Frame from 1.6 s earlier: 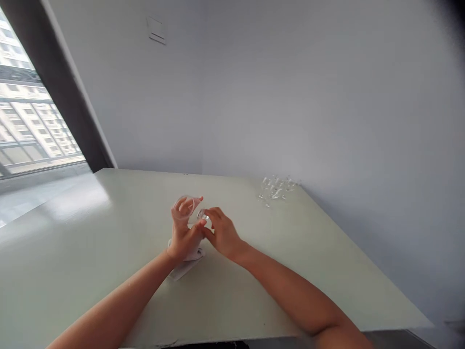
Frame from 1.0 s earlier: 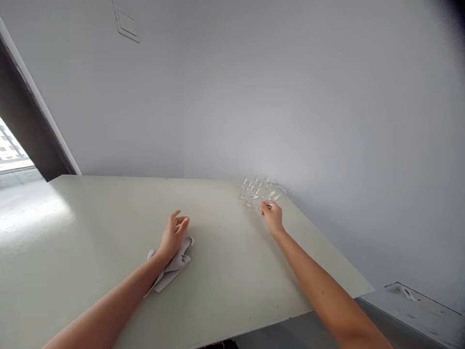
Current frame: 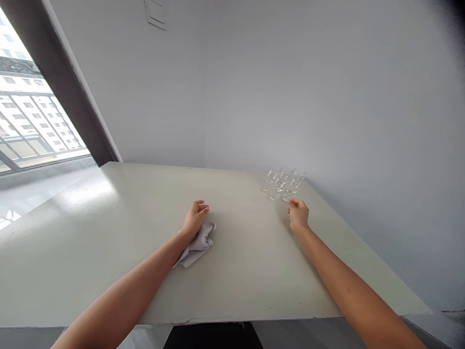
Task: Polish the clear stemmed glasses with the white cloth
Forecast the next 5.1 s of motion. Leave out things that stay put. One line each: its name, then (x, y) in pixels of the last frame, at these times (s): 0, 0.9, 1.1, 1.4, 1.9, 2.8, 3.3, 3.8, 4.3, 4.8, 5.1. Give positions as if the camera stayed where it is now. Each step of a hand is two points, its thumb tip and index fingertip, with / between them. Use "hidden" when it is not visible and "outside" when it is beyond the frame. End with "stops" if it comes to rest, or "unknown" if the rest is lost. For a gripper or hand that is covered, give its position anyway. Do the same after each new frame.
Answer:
white cloth: (198, 246) (210, 245) (222, 246) (223, 236) (229, 217) (66, 211) (119, 228) (227, 249) (238, 200) (248, 220) (296, 231)
left hand: (208, 208)/(205, 203) (209, 231)/(205, 229) (214, 216)/(210, 219) (208, 197)/(206, 197) (241, 237)/(240, 217) (103, 209)/(89, 204) (138, 235)/(135, 222) (216, 241)/(221, 229) (202, 231)/(203, 227) (203, 233)/(205, 229) (207, 233)/(208, 231)

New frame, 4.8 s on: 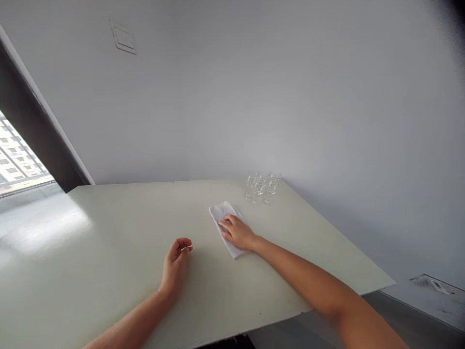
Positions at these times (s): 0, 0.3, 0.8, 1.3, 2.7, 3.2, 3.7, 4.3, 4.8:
white cloth: (230, 228) (276, 231) (294, 234) stops
clear stemmed glass: hidden hidden (257, 192) (247, 196) (137, 193) stops
clear stemmed glass: hidden hidden hidden hidden (249, 185) (249, 185) (230, 190) (152, 222) (120, 203)
left hand: (187, 249)/(189, 244) (190, 249)/(192, 246) (195, 248)/(196, 247) (209, 244)/(210, 241) (141, 194)/(139, 195) (169, 228)/(167, 220) (178, 226)/(178, 222) (168, 222)/(167, 220) (136, 205)/(132, 205)
right hand: (223, 232)/(219, 222) (268, 232)/(263, 224) (270, 206)/(270, 205) (243, 204)/(243, 203) (225, 218)/(222, 216) (245, 201)/(248, 195) (227, 198)/(229, 196) (174, 230)/(172, 221) (256, 206)/(257, 202)

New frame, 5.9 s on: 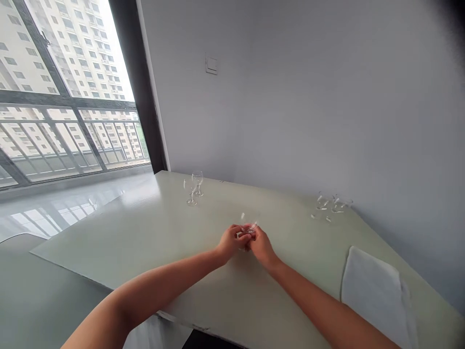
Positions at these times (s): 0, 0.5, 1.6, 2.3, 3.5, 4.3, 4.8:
clear stemmed glass: (249, 224) (186, 201) (181, 200) stops
clear stemmed glass: (320, 204) (320, 204) (303, 208) (185, 216) (171, 210) stops
clear stemmed glass: (337, 207) (337, 207) (337, 207) (337, 207) (329, 209) (223, 247) (161, 227)
left hand: (252, 235)/(251, 233) (196, 206)/(192, 206) (192, 219)/(189, 212) (195, 220)/(191, 219) (163, 218)/(155, 207) (234, 266)/(232, 250) (170, 231)/(169, 229)
right hand: (245, 237)/(242, 226) (278, 231)/(276, 225) (293, 212)/(298, 211) (239, 240)/(234, 228) (317, 216)/(319, 212) (221, 264)/(216, 267) (240, 254)/(235, 256)

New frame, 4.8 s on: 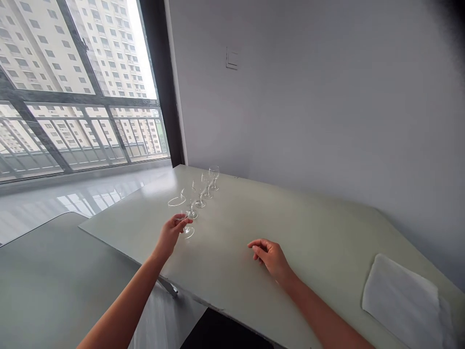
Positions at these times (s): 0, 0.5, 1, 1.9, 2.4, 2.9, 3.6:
white cloth: (405, 301) (405, 301) (399, 299) (243, 211) (337, 211) (346, 230) (303, 311)
left hand: (189, 219)/(188, 217) (188, 219)/(186, 215) (171, 231)/(167, 225) (219, 265)/(222, 258) unknown
right hand: (254, 247)/(249, 249) (257, 247)/(251, 248) (360, 264)/(370, 255) (231, 216)/(230, 205) (323, 208)/(326, 204) (324, 225)/(332, 220) (298, 332)/(284, 292)

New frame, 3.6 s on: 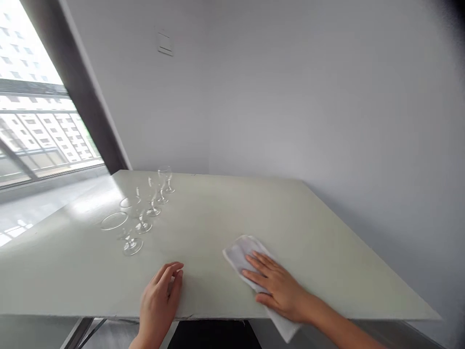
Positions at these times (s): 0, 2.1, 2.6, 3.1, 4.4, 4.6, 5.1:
white cloth: (260, 281) (248, 218) (247, 218) (250, 214) (205, 226) (209, 222) (219, 222)
clear stemmed glass: (122, 232) (198, 205) (217, 216) (202, 201) (202, 208) (203, 207) (208, 215)
left hand: (178, 275)/(180, 267) (197, 211)/(209, 200) (211, 215)/(212, 203) (202, 207)/(195, 194) (202, 211)/(207, 198) (201, 209)/(209, 196) (213, 221)/(213, 216)
right hand: (259, 300)/(245, 271) (250, 207)/(250, 215) (251, 207)/(253, 216) (254, 206)/(254, 213) (211, 212)/(205, 205) (212, 210)/(208, 208) (217, 222)/(211, 218)

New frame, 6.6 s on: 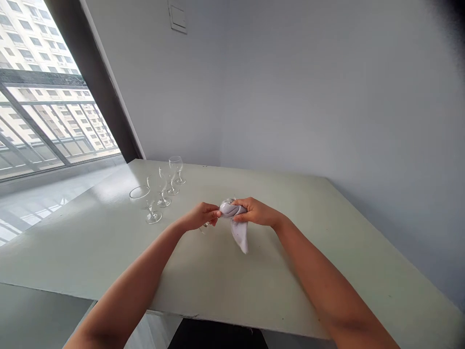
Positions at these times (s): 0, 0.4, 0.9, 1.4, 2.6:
white cloth: (236, 221) (227, 216) (241, 199) (226, 199) (225, 215)
clear stemmed glass: (222, 210) (219, 202) (225, 205) (219, 202) (207, 197)
left hand: (221, 212)/(219, 220) (217, 207)/(216, 200) (224, 211)/(221, 218) (222, 215)/(219, 219) (214, 198)/(207, 192)
right hand: (235, 218)/(228, 212) (227, 212)/(221, 203) (251, 202)/(237, 200) (227, 207)/(221, 209) (224, 204)/(220, 211)

